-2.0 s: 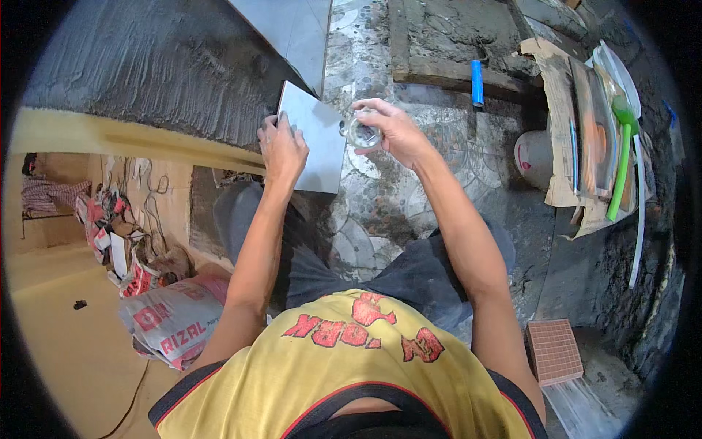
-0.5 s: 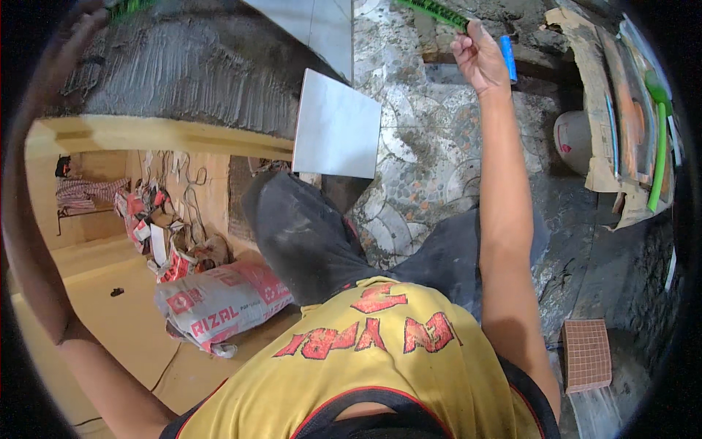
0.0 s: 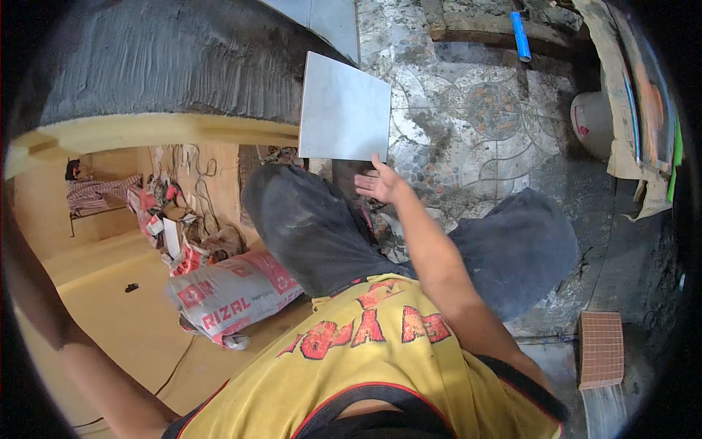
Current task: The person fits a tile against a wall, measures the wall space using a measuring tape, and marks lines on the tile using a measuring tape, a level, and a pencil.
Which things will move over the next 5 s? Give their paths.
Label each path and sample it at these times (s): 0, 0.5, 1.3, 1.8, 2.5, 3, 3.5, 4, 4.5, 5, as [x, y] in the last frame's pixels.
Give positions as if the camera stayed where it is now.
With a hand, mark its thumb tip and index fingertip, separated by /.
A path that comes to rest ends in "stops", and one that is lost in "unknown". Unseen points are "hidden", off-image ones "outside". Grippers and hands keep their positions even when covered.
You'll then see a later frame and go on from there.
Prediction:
pale blue-white square tile: [344, 110] [351, 113] [296, 103] [264, 96] [291, 134] [272, 104] [243, 84] [243, 69] [246, 58] [248, 54]
tape measure with green blade: hidden hidden [183, 211] [197, 219] [205, 188] [219, 173] [232, 160] [228, 157] [225, 155] [224, 149]
right hand: [375, 154]/[363, 172] [376, 152]/[370, 150] [341, 137]/[333, 135] [325, 122]/[316, 122] [338, 34]/[328, 40] [329, 139]/[328, 146] [293, 170]/[310, 123] [285, 141]/[298, 103] [286, 126]/[305, 92] [283, 125]/[304, 94]

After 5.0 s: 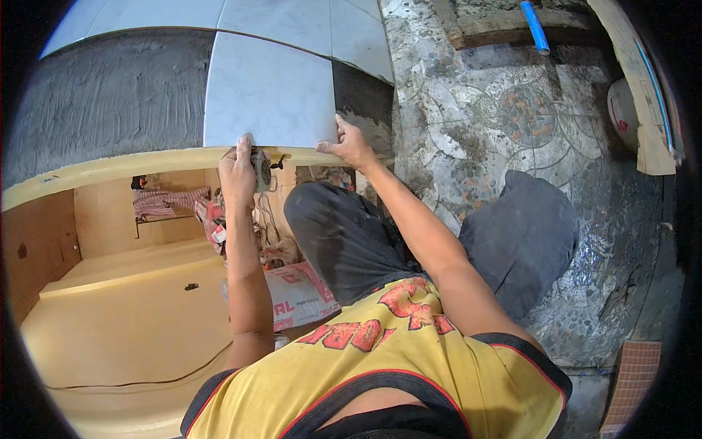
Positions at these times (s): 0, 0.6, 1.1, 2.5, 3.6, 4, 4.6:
tape measure with green blade: [261, 172] [262, 170] [266, 169] [272, 167] [275, 156] [274, 153] [282, 159]
right hand: [315, 149]/[338, 118] [314, 146]/[338, 113] [315, 145]/[338, 114] [315, 144]/[338, 115] [318, 144]/[340, 116] [313, 154]/[317, 146] [296, 183]/[281, 139]

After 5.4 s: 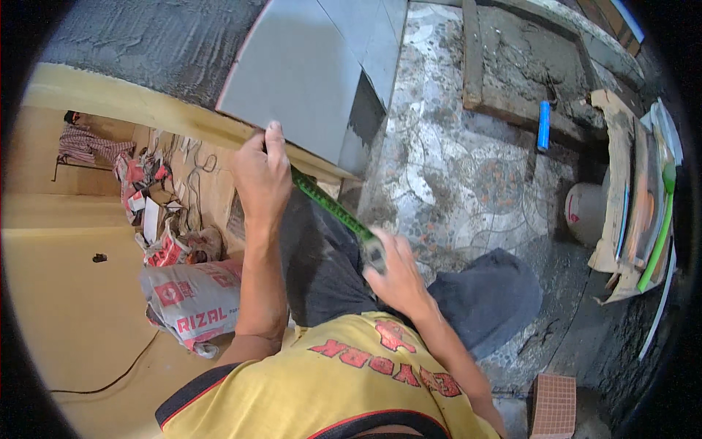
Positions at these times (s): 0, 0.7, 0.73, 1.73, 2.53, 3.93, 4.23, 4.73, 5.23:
pale blue-white square tile: [294, 82] [289, 76] [291, 75] [291, 78] [298, 76] [300, 75] [299, 75] [298, 72] [299, 69]
tape measure with green blade: [374, 252] [454, 319] [458, 318] [451, 295] [364, 108] [351, 110] stops
left hand: [274, 123]/[270, 154] [272, 122]/[278, 151] [272, 122]/[280, 149] [279, 126]/[276, 142] [268, 120]/[268, 140] [256, 120]/[263, 143] [253, 121]/[262, 142] [255, 117]/[265, 135] [259, 121]/[268, 142]
right hand: [374, 268]/[378, 230] [448, 339]/[450, 303] [450, 339]/[453, 303] [444, 292]/[448, 277] [374, 96]/[365, 96] [361, 98]/[354, 94] [362, 99]/[354, 94] [361, 93]/[354, 89] [365, 96]/[358, 90]

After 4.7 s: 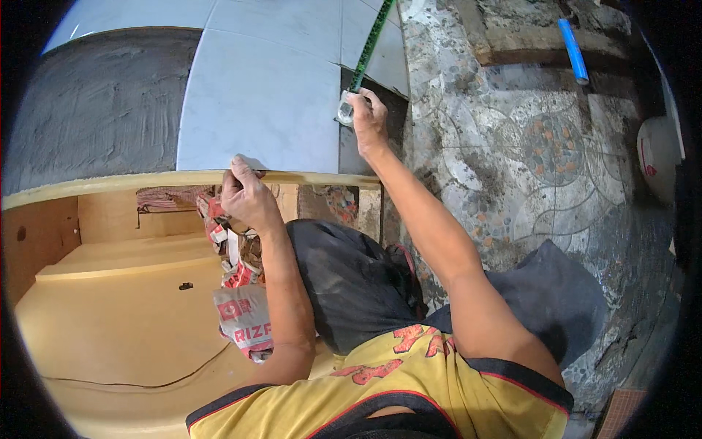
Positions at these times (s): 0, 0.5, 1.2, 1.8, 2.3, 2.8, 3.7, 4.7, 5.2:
pale blue-white square tile: [261, 105] [261, 102] [266, 102] [277, 150] [307, 154] [307, 166] [269, 143] [267, 150] [261, 137]
tape measure with green blade: [348, 111] [354, 110] [366, 107] outside hidden hidden [555, 129] hidden hidden
left hand: [235, 158]/[255, 169] [242, 160]/[259, 174] [247, 156]/[261, 171] [250, 156]/[261, 165] [263, 147]/[264, 150] [255, 145]/[272, 150] [258, 151]/[258, 154] [255, 154]/[260, 164] [254, 149]/[267, 160]
right hand: [350, 95]/[348, 93] [357, 97]/[356, 92] [370, 91]/[371, 91] [522, 6]/[540, 1] unknown

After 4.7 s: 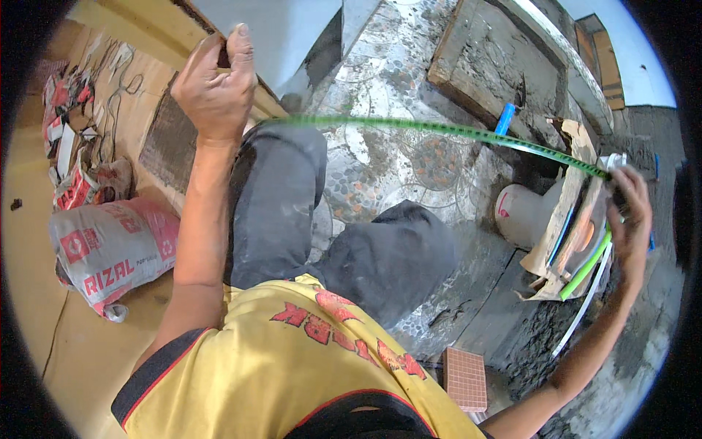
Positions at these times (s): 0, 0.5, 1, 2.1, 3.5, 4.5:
pale blue-white square tile: [261, 35] [263, 16] [272, 15] outside outside outside
tape measure with green blade: [620, 192] hidden hidden outside outside [597, 56]

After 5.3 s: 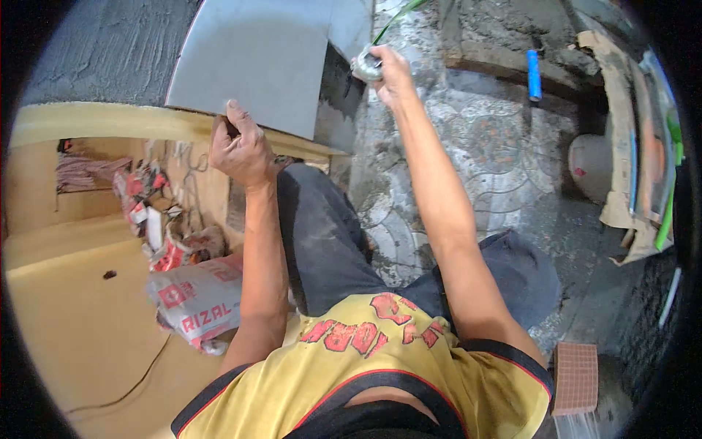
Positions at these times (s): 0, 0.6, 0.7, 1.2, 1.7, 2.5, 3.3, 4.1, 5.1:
pale blue-white square tile: [254, 64] [257, 56] [259, 56] [259, 54] [262, 59] [249, 63] [251, 61] [233, 65] [230, 63]
tape measure with green blade: [369, 66] [314, 76] [317, 77] [317, 79] [311, 76] [314, 76] [313, 79] [305, 77] [296, 53]
left hand: [236, 101]/[249, 123] [218, 106]/[231, 128] [220, 106]/[234, 126] [214, 111]/[226, 130] [217, 109]/[233, 134] [214, 113]/[228, 137] [219, 108]/[225, 135] [285, 41]/[281, 28] [310, 24]/[314, 29]
right hand: [377, 46]/[373, 48] [319, 62]/[318, 61] [321, 63]/[319, 61] [321, 63]/[319, 61] [314, 62]/[316, 60] [320, 62]/[319, 60] [317, 64]/[317, 62] [309, 62]/[311, 61] [300, 87]/[305, 93]

